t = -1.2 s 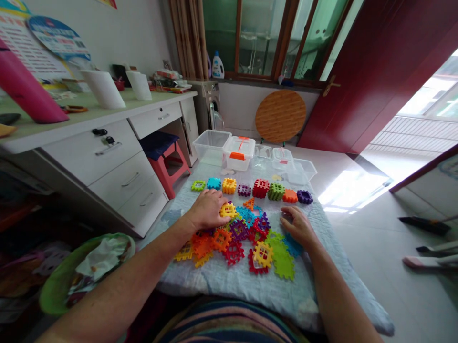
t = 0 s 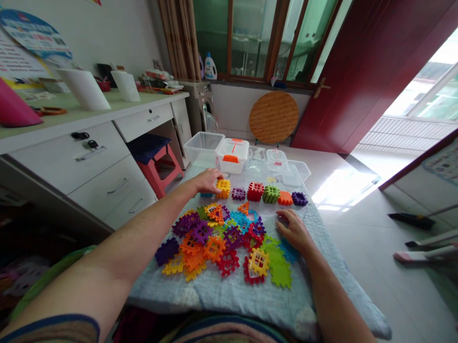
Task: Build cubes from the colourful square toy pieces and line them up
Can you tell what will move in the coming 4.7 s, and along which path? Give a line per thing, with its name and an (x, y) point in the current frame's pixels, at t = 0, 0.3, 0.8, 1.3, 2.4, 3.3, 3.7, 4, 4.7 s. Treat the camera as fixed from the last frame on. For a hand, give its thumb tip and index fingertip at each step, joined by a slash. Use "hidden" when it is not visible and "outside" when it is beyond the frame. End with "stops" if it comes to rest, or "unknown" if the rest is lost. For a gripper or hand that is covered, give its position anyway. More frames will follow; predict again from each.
purple square openwork piece: (233, 237) (233, 237) (233, 237) (233, 237) (233, 237) (262, 215) (274, 217) stops
left hand: (219, 192)/(223, 183) (220, 197)/(226, 180) (220, 195)/(225, 183) (201, 199)/(200, 192) (191, 211)/(194, 207) (193, 215)/(195, 209) stops
right hand: (278, 223)/(275, 215) (278, 223)/(275, 215) (278, 223)/(275, 215) (279, 223)/(275, 215) (270, 223)/(267, 217) (267, 216)/(265, 210) (278, 213)/(277, 209) (274, 221)/(277, 210) (273, 223)/(272, 215)

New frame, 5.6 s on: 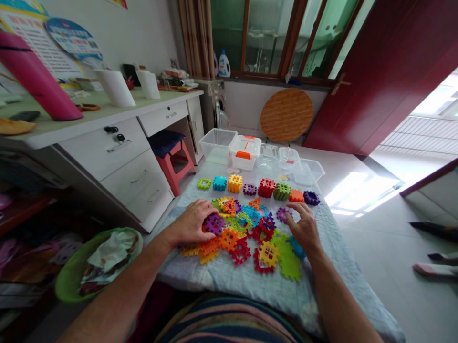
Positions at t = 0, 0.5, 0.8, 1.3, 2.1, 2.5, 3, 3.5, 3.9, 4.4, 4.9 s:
purple square openwork piece: (283, 214) (283, 214) (283, 214) (283, 214) (286, 216) (283, 205) (249, 186) (249, 187) (249, 187) hidden hidden
purple square openwork piece: (214, 224) (245, 223) (253, 225) (285, 210) (285, 213) (283, 203) (250, 185) stops
left hand: (213, 234)/(219, 215) (244, 235)/(245, 213) (253, 239)/(253, 216) (213, 198)/(210, 191) (205, 200)/(204, 198) (205, 200)/(204, 198) (205, 200)/(204, 199) (204, 200)/(204, 199) (204, 200)/(203, 199) (204, 201)/(204, 199) (203, 204)/(205, 203)
right hand: (286, 213)/(286, 207) (254, 241)/(257, 210) (256, 237)/(255, 218) (288, 219)/(290, 210) (283, 220)/(286, 209) (281, 213)/(284, 202) (251, 193)/(251, 183) (251, 194)/(251, 186) (251, 193)/(251, 185) (261, 185)/(260, 174) (295, 212)/(293, 210)

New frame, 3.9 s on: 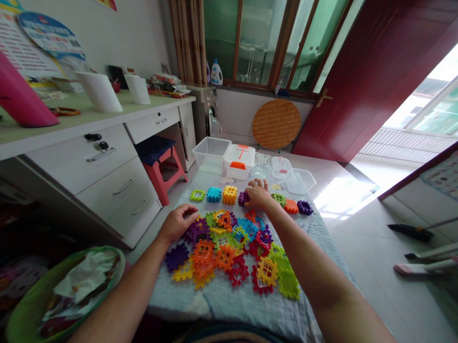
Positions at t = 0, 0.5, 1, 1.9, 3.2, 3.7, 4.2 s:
dark purple square pieces: (198, 229) (198, 229) (198, 229) (196, 219) (200, 225) stops
left hand: (198, 214)/(197, 212) (198, 215)/(198, 213) (197, 219)/(199, 218) (194, 212)/(191, 209) (197, 227)/(197, 218) (195, 222)/(195, 222) (190, 214)/(190, 211)
right hand: (247, 205)/(246, 196) (257, 197)/(257, 186) (291, 224)/(289, 221) (287, 228)/(285, 224) stops

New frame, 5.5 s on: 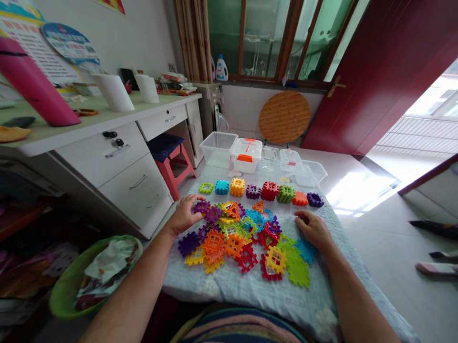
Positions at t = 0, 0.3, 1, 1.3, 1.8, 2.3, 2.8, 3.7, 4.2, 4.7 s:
dark purple square pieces: (203, 208) (203, 208) (214, 214) stops
left hand: (200, 213)/(205, 202) (202, 214)/(207, 199) (204, 220)/(225, 206) (206, 220)/(227, 208) (207, 221)/(224, 212) (206, 222)/(217, 215) (208, 223)/(217, 213) (205, 222)/(216, 214) (208, 225)/(218, 214) (210, 225)/(217, 216)

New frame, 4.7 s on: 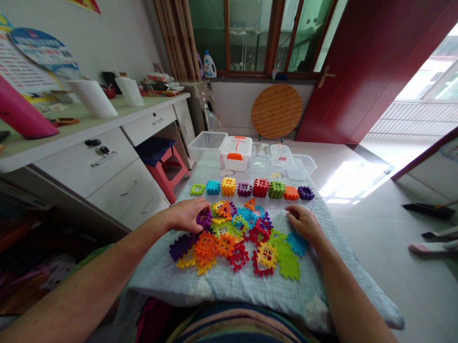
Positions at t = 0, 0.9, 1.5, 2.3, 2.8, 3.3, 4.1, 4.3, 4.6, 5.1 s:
dark purple square pieces: (204, 218) (241, 187) stops
solid purple square piece: hidden hidden hidden hidden hidden hidden hidden hidden (232, 218) (249, 227)
left hand: (200, 227)/(207, 218) (238, 197)/(239, 186) (244, 194)/(246, 186) (231, 185)/(231, 170) (201, 207)/(201, 203) (217, 214)/(217, 205) (223, 219)/(227, 209) (223, 218)/(228, 209) (229, 217)/(228, 219) (234, 211)/(240, 203)

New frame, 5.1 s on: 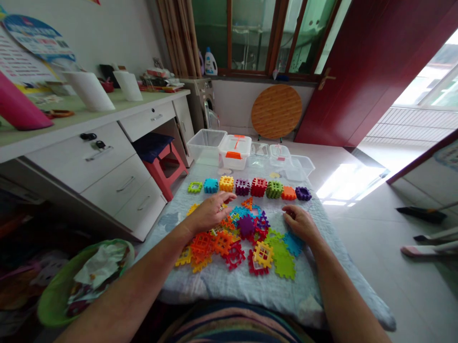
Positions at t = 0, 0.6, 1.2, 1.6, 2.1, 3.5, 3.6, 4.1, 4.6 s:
solid purple square piece: (247, 226) (247, 226) (247, 226) (247, 226) (247, 226) (226, 222) (227, 219) (242, 180) (241, 181)
purple square openwork piece: hidden (187, 234) (196, 212) (226, 216) (227, 224) (225, 226) (226, 223) (242, 183) (240, 184)
left hand: (231, 210)/(238, 201) (189, 242)/(197, 226) (194, 212)/(197, 212) (224, 217)/(230, 215) (202, 206)/(203, 203) (199, 207)/(200, 206) stops
right hand: (285, 214)/(282, 211) (285, 215)/(282, 211) (285, 215)/(282, 212) (285, 215)/(282, 212) (259, 230)/(251, 213) (222, 232)/(230, 221) (225, 227)/(231, 216) (241, 186)/(245, 179) (241, 189)/(244, 182)

